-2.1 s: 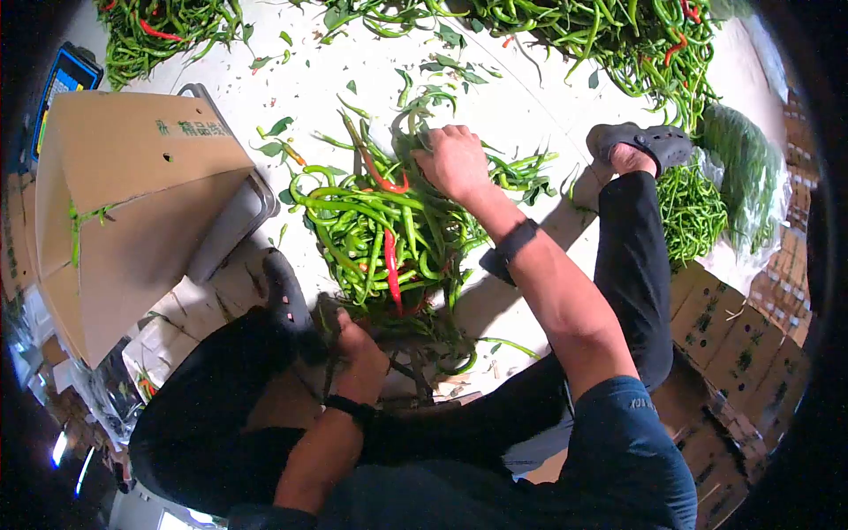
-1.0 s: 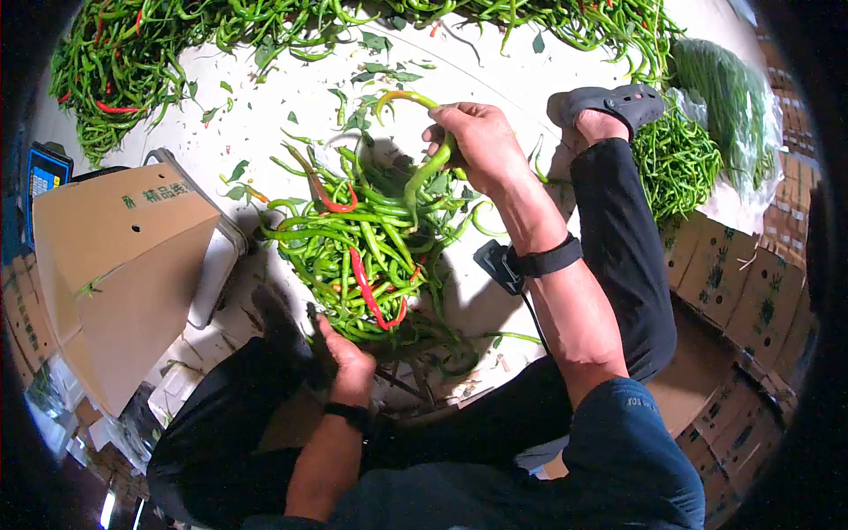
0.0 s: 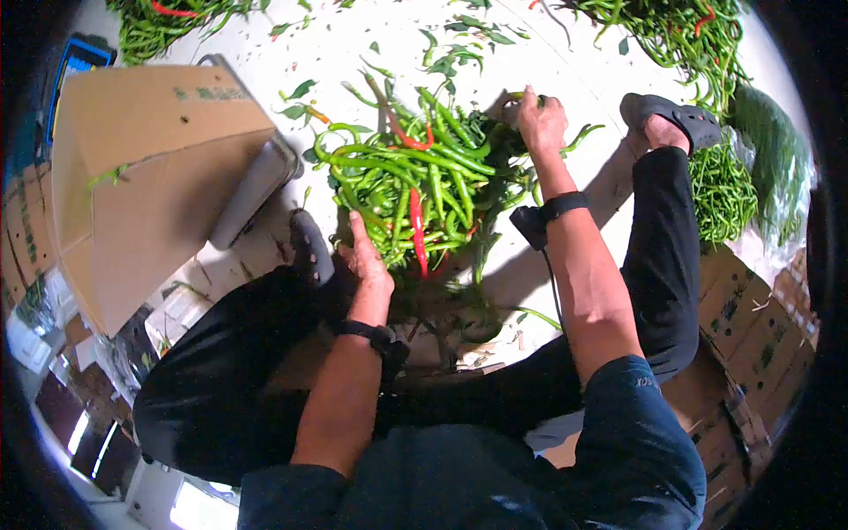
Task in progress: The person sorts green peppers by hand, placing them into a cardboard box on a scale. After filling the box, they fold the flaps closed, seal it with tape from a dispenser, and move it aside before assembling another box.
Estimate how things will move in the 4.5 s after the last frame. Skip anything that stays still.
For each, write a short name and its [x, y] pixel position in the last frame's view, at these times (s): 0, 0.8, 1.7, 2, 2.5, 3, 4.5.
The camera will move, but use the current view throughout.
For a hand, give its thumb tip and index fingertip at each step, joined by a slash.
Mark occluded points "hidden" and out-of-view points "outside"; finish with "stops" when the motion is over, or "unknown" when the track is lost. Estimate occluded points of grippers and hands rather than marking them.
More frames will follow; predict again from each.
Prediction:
large bunch of green and red peppers: [404, 185] [416, 191] [465, 237] [383, 352] [82, 443] [141, 452] [192, 396]
left hand: [350, 213]/[350, 232] [399, 205]/[389, 184] [432, 338]/[417, 272] outside/[174, 411] [104, 498]/[83, 448] [146, 484]/[136, 472] [204, 394]/[202, 387]
right hand: [526, 89]/[540, 97] [408, 212]/[428, 159] [469, 369]/[455, 238] outside/[190, 395] unknown

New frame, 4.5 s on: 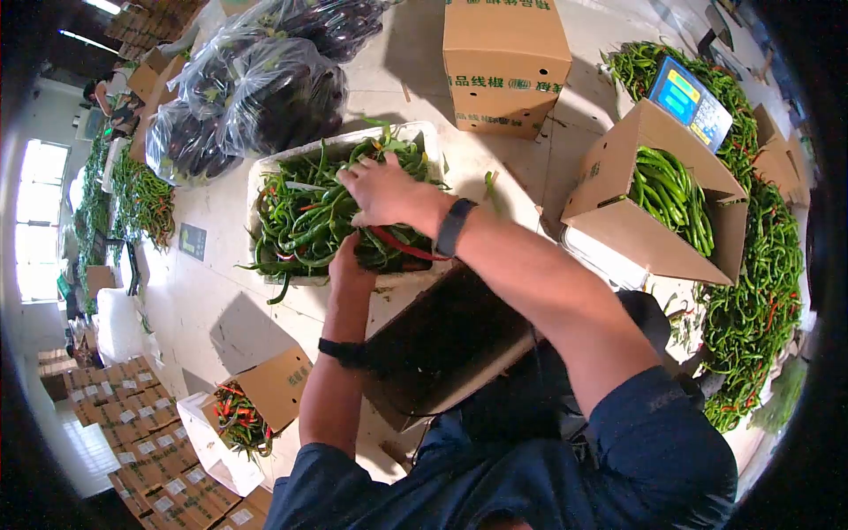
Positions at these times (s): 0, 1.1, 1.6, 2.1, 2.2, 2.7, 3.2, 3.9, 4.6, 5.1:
large bunch of green and red peppers: [338, 212] [428, 186] [428, 186] [428, 186] [428, 186] hidden hidden hidden hidden hidden
small bunch of green peppers and leaves: hidden hidden hidden hidden hidden hidden [681, 321] [681, 328] [647, 333] [635, 365]
left hand: [360, 237]/[359, 226] [362, 121]/[360, 109] [373, 142]/[369, 137] [556, 212]/[543, 219] [537, 204]/[523, 208] [491, 206]/[483, 198] [537, 266]/[526, 246] [549, 287]/[549, 280] [615, 314]/[621, 301] [646, 319]/[656, 295]
right hand: [357, 218]/[347, 174] [714, 306]/[713, 297] [648, 355]/[648, 346] [606, 360]/[609, 354] [604, 359]/[606, 353] [632, 346]/[635, 344] [645, 279]/[656, 260] [663, 341]/[670, 340] [642, 333]/[653, 315] [647, 403]/[642, 414]

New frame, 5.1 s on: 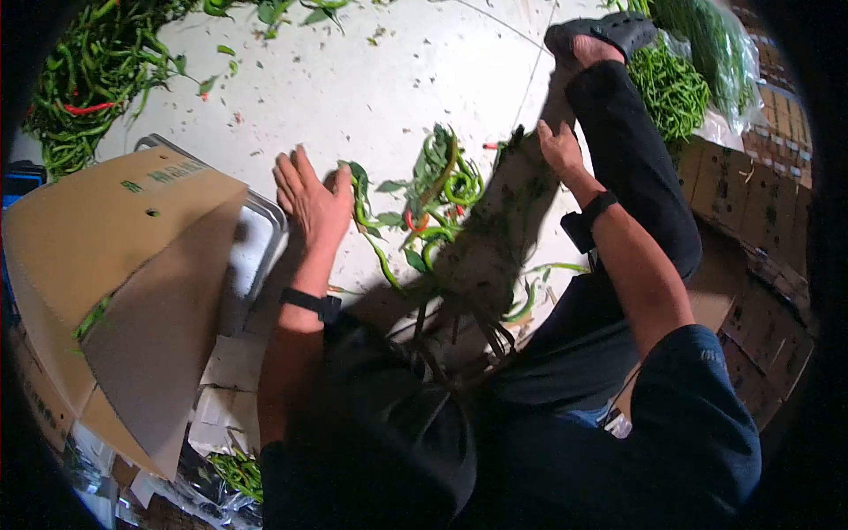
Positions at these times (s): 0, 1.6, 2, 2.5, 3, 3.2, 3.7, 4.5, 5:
left hand: [343, 170]/[298, 150] [427, 281]/[441, 273] [427, 282]/[440, 274] [418, 281]/[435, 273] [424, 273]/[449, 259] [396, 274]/[397, 255] [431, 285]/[420, 287] [362, 294]/[347, 295] [382, 214]/[338, 211]
right hand: [533, 127]/[551, 127] [503, 228]/[508, 229] [508, 253]/[519, 248] [507, 261]/[511, 259] [544, 245]/[550, 240] [544, 229]/[551, 226] [489, 198]/[493, 192] [537, 168]/[531, 154] [463, 194]/[479, 154]

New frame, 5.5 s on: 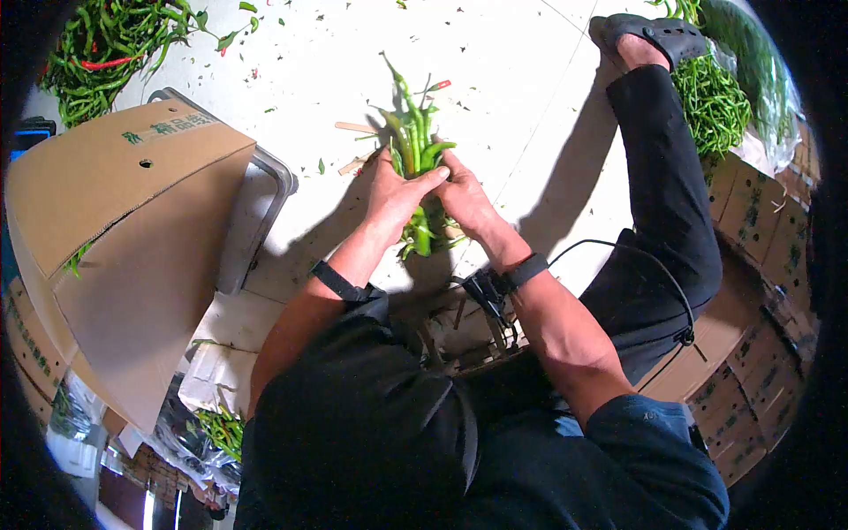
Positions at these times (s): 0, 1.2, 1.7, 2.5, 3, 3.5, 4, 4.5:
small bunch of green peppers and leaves: [416, 159] [355, 164] [320, 149] [279, 143] [110, 363] [162, 517] [232, 462] [256, 476]
few small green pepper scraps: hidden [414, 224] [376, 214] [398, 195] [481, 97] hidden [202, 514] [232, 516]
small cardboard strip: hidden hidden hidden [440, 235] [566, 160] hidden [213, 522] [242, 497]
left hand: [439, 170]/[415, 146] [373, 169]/[378, 146] [340, 170]/[341, 150] [307, 163]/[301, 138] [167, 364]/[134, 285] [187, 515]/[154, 507] [246, 471]/[230, 468] [248, 482]/[238, 475]
right hand: [432, 178]/[437, 142] [454, 251]/[428, 202] [399, 246]/[368, 209] [412, 201]/[411, 190] [493, 125]/[498, 117] outside/[108, 505] [206, 520]/[194, 508] [237, 514]/[227, 505]

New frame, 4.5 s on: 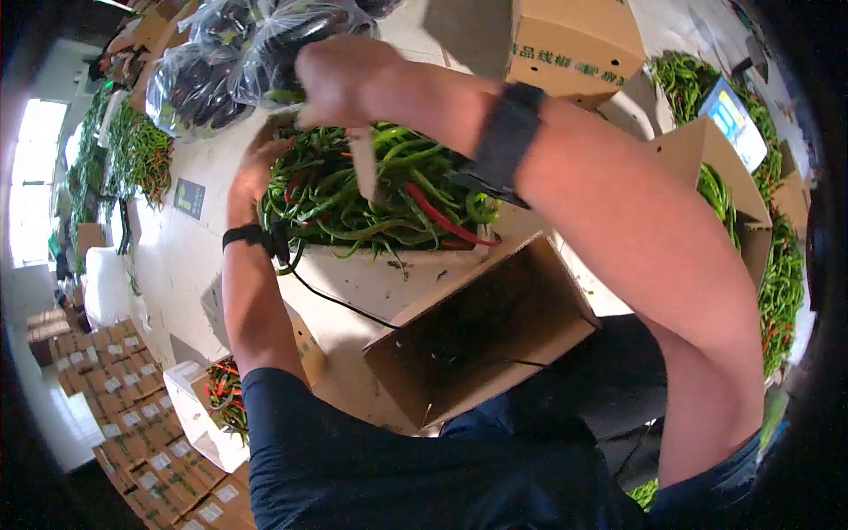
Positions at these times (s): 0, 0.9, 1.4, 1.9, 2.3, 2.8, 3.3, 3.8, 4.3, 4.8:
small bunch of green peppers and leaves: [305, 166] [355, 151] hidden hidden hidden hidden hidden hidden hidden hidden
small cardboard strip: [363, 159] hidden hidden hidden hidden hidden hidden [341, 199] stops
platform scale with blue display: [735, 126] [735, 126] [735, 126] [735, 126] [735, 126] [735, 126] [735, 126] [679, 301] [652, 265] [685, 266]
left hand: [291, 142]/[286, 118] [406, 184]/[400, 133] [563, 219]/[560, 208] [641, 329]/[635, 323] [659, 333]/[655, 333] [617, 319]/[619, 315] [620, 297]/[612, 300] [655, 300]/[648, 290] [608, 236]/[593, 220] [621, 240]/[608, 212]
right hand: [311, 120]/[335, 100] [598, 152]/[585, 136] [770, 366]/[771, 362] unknown

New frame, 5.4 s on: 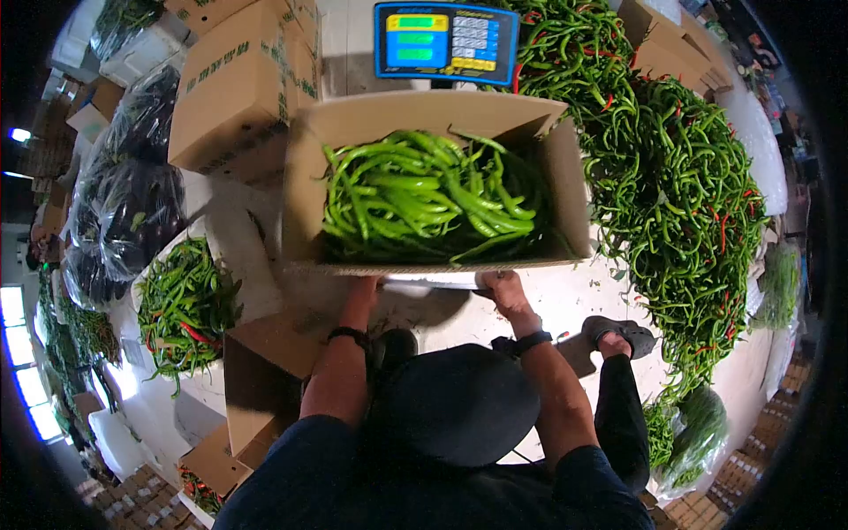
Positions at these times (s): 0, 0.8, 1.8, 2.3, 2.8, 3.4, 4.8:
open cardboard box of green peppers: [435, 188] [408, 188] [408, 188] [412, 192] [424, 208] [423, 189] [414, 198]
platform scale with blue display: [435, 280] [417, 278] stops
left hand: [379, 287]/[377, 268] [414, 294]/[418, 295] [308, 308]/[318, 280] [304, 211]/[315, 140] [399, 264]/[445, 198] [523, 238]/[522, 234] [457, 232]/[482, 161]
right hand: [483, 275]/[483, 273] [561, 339]/[558, 338] [574, 367]/[570, 363] [550, 181]/[545, 137] [553, 204]/[553, 155] [562, 196]/[557, 168] [543, 185]/[547, 135]

